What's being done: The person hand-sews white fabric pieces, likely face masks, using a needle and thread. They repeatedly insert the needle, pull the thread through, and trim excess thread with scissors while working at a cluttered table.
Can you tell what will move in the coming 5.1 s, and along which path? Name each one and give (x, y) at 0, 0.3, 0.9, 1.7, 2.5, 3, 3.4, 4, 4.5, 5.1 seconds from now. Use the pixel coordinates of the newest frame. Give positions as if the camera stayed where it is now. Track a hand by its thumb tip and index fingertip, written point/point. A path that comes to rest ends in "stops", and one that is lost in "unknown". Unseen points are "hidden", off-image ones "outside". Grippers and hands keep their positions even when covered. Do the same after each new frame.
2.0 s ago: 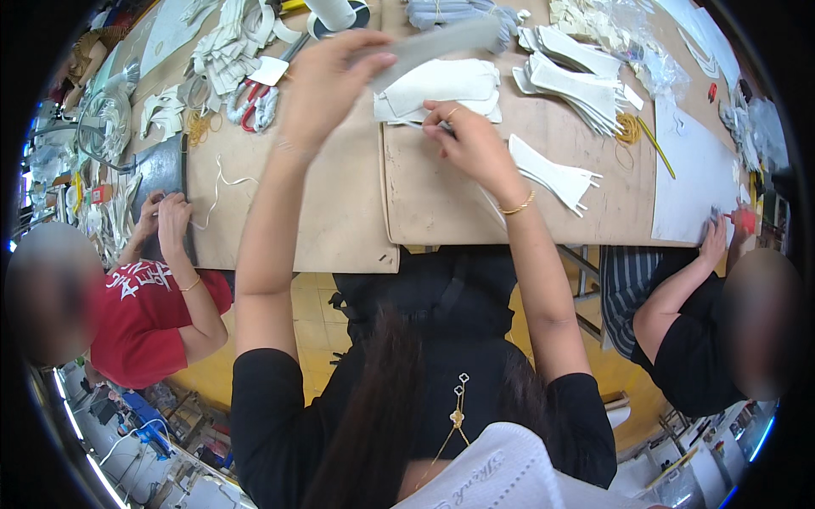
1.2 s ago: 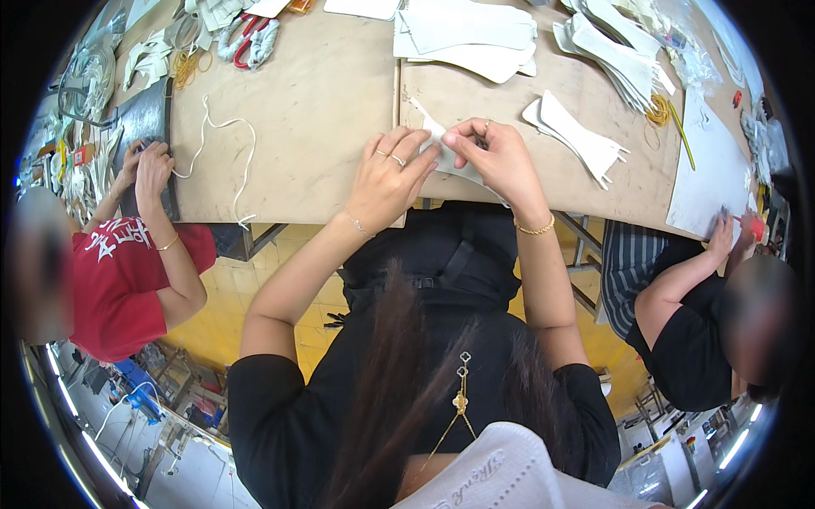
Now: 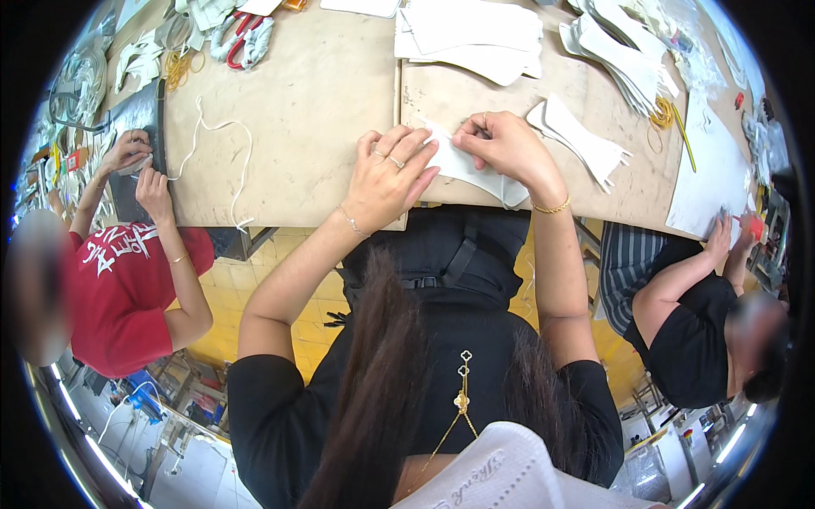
white curved fabric piece: (469, 167) (464, 165) (459, 162) (470, 169) (471, 176) (500, 197) (490, 195) (491, 196) (484, 194) (481, 173)
small dark thread snips: (483, 134) (499, 149) (502, 161) (549, 188) (548, 193) (560, 167) (537, 170) (532, 215) (525, 180) (514, 135)
long thin white tape: (450, 135) (467, 148) (474, 159) (517, 181) (527, 185) (561, 209) hidden hidden hidden hidden
left hand: (432, 170)/(433, 146) (429, 169)/(434, 142) (429, 176)/(456, 148) (449, 195)/(472, 160) (471, 199)/(495, 172) (499, 196)/(517, 181) (480, 191)/(493, 176) (490, 189)/(501, 174) (492, 164)/(511, 144) (450, 151)/(461, 127)
right hand: (457, 137)/(461, 146) (473, 148)/(480, 161) (482, 160)/(489, 172) (522, 181)/(533, 196) (532, 187)/(543, 192) (545, 162)/(552, 156) (527, 164)/(530, 152) (536, 206)/(532, 178) (534, 204)/(528, 180) (496, 130)/(499, 114)

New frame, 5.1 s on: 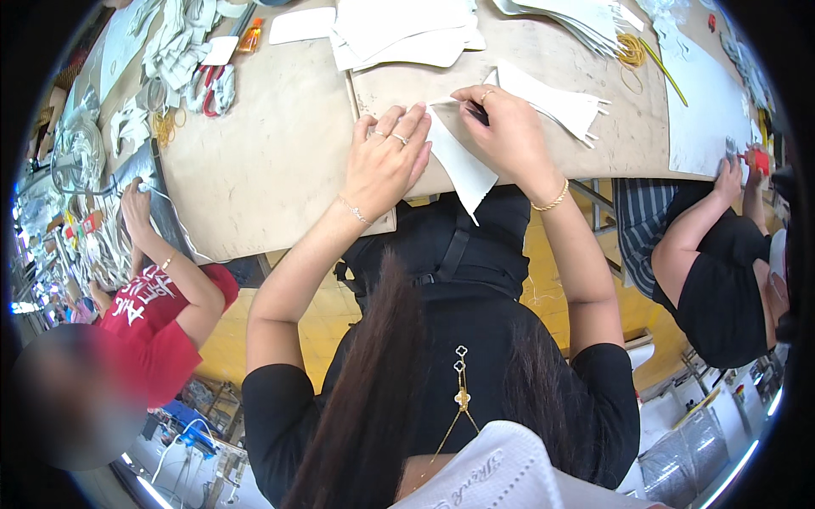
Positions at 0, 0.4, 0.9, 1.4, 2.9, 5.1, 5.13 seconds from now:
white curved fabric piece: (456, 159) (454, 160) (451, 159) (451, 157) (439, 148) (546, 96) (546, 96)
white curved fabric piece: (405, 18) (405, 18) (405, 18) (405, 18) (405, 18) (454, 156) (450, 162)
small dark thread snips: (478, 113) (477, 154) (465, 170) (463, 172) hidden (548, 169) (531, 165)
left hand: (422, 145)/(425, 119) (426, 145)/(426, 120) (426, 144)/(429, 118) (424, 143)/(426, 108) (445, 162)/(453, 139) (453, 153)/(450, 136) (461, 164)/(461, 150)
right hand: (458, 112)/(457, 96) (465, 147)/(459, 131) (476, 160)/(451, 135) (470, 161)/(454, 139) (513, 187)/(515, 164) (507, 191)/(506, 122) (484, 189)/(478, 109)

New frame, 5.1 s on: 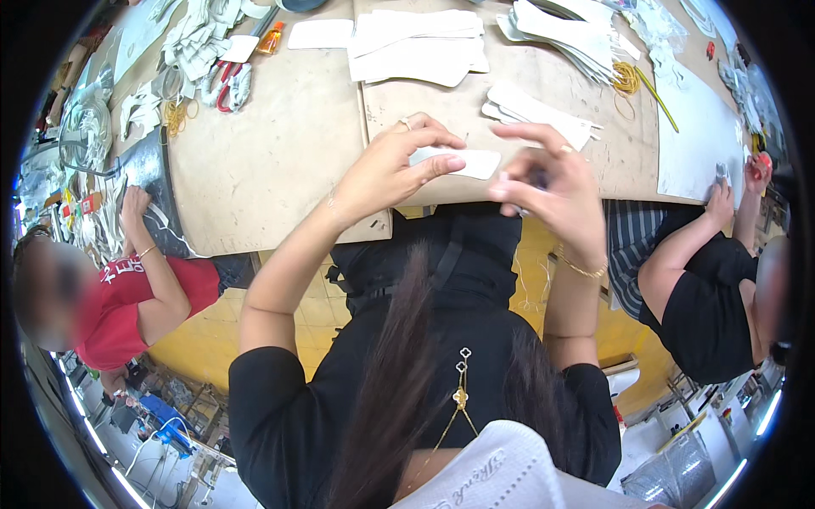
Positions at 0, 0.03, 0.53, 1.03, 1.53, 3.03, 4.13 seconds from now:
white curved fabric piece: (452, 162) (448, 166) (430, 154) (412, 154) (419, 157) (436, 156) (451, 170)
small dark thread snips: (537, 177) (522, 173) (487, 172) (432, 139) (420, 125) (466, 141) (518, 153)
long thin white tape: (516, 261) (516, 261) (437, 166) (399, 143) (395, 136) (441, 146) (495, 151)
left hand: (452, 161)/(450, 145) (458, 170)/(459, 158) (424, 156)/(418, 158) (403, 172)/(396, 152) (406, 175)/(398, 156) (417, 176)/(435, 147) (421, 188)/(454, 165)
right hand: (499, 195)/(502, 133) (478, 193)/(478, 120) (442, 186)/(441, 152) (401, 143)/(406, 140) (401, 134)/(415, 138) (445, 146)/(467, 147) (499, 150)/(513, 147)

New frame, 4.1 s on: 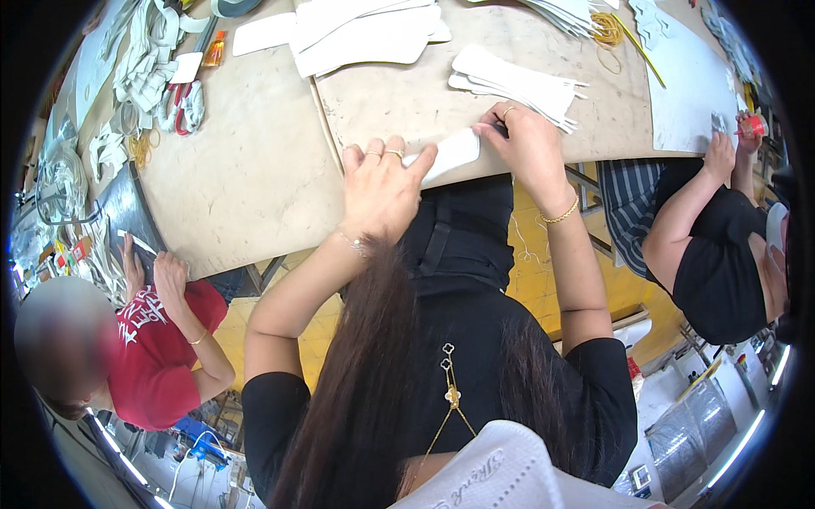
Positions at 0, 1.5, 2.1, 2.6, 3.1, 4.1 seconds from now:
white curved fabric piece: (427, 159) (437, 174) (434, 166) (428, 165) (428, 163) (425, 155)
small dark thread snips: (499, 127) (485, 197) (468, 117) (448, 167) (443, 168) (480, 202)
left hand: (400, 180)/(431, 150) (439, 142)/(462, 121) (402, 143)/(405, 110) (406, 142)/(403, 109) (404, 141)/(405, 108) (405, 170)/(432, 131)
right hand: (478, 127)/(493, 122) (491, 191)/(477, 156) (442, 117)/(445, 105) (452, 160)/(429, 134) (445, 159)/(429, 135) (478, 188)/(462, 170)

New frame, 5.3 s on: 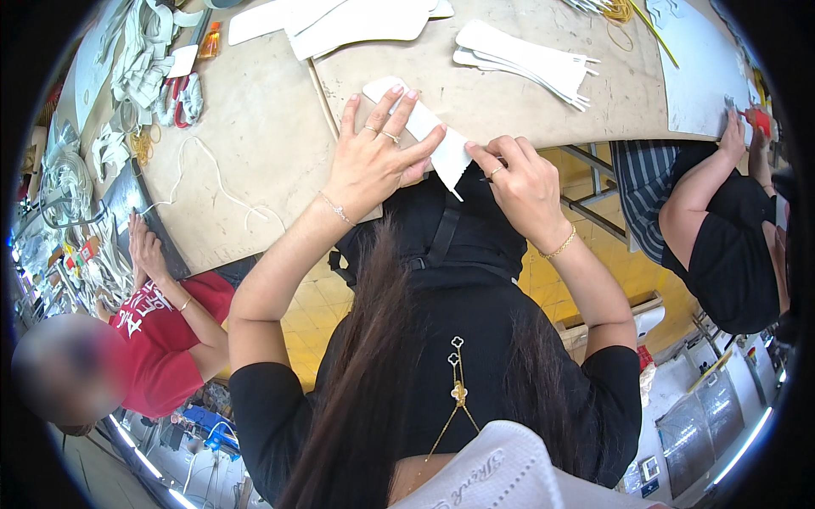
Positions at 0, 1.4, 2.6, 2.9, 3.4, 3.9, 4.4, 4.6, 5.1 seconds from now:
white curved fabric piece: (422, 127) (431, 183) (523, 58) stops
white curved fabric piece: (354, 10) (354, 10) (425, 84) (388, 131) (402, 126) (399, 132) (403, 131) (403, 131) (411, 129)
small dark thread snips: (488, 178) hidden (535, 148) (469, 124) (469, 109) (382, 89) (395, 82) (396, 84) (493, 114)
long thin white tape: hidden hidden (557, 228) (426, 124) (416, 115) (356, 114) (373, 113) (376, 110) (441, 120)
left hand: (420, 161)/(441, 130) (433, 176)/(421, 166) (402, 102)/(401, 58) (451, 149)/(455, 131) (424, 154)/(417, 135) (376, 146)/(374, 126) (385, 147)/(377, 129) (385, 146)/(379, 128) (383, 146)/(377, 111)
right hand: (493, 166)/(471, 147) (488, 166)/(487, 136) (521, 163)/(506, 109) (443, 118)/(423, 72) (413, 125)/(412, 117) (362, 112)/(361, 98) (377, 109)/(379, 89) (378, 107)/(383, 91) (456, 120)/(470, 126)

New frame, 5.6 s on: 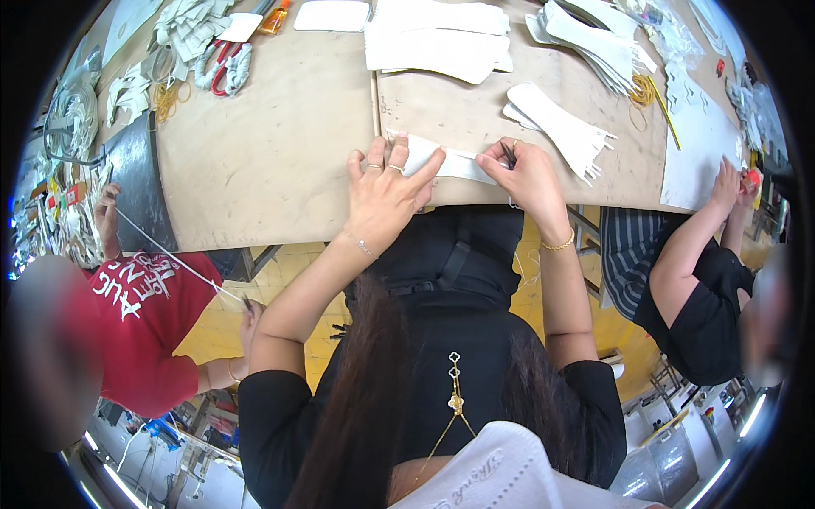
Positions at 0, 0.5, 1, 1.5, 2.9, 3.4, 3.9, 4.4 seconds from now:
white curved fabric piece: (450, 163) (443, 162) (449, 163) (447, 163) (445, 163) (448, 161) (455, 172) (464, 175)
small dark thread snips: (508, 155) (498, 148) (542, 158) (534, 169) (500, 217) (502, 221) (474, 116) (489, 147)
long thin white tape: (469, 155) (468, 155) (507, 159) (503, 158) (565, 266) (567, 267) (533, 258) hidden
left hand: (421, 179)/(443, 151) (442, 192)/(464, 157) (457, 190)/(469, 158) (465, 191)/(492, 160) (468, 187)/(490, 157) (471, 132)/(478, 127) (436, 156)/(441, 129) (444, 153)/(444, 133)
right hand: (478, 157)/(493, 164) (476, 158)/(488, 160) (514, 161)/(525, 165) (513, 160)/(523, 161) (504, 214)/(500, 182) (508, 217)/(499, 183) (475, 119)/(473, 103) (470, 136)/(471, 123)

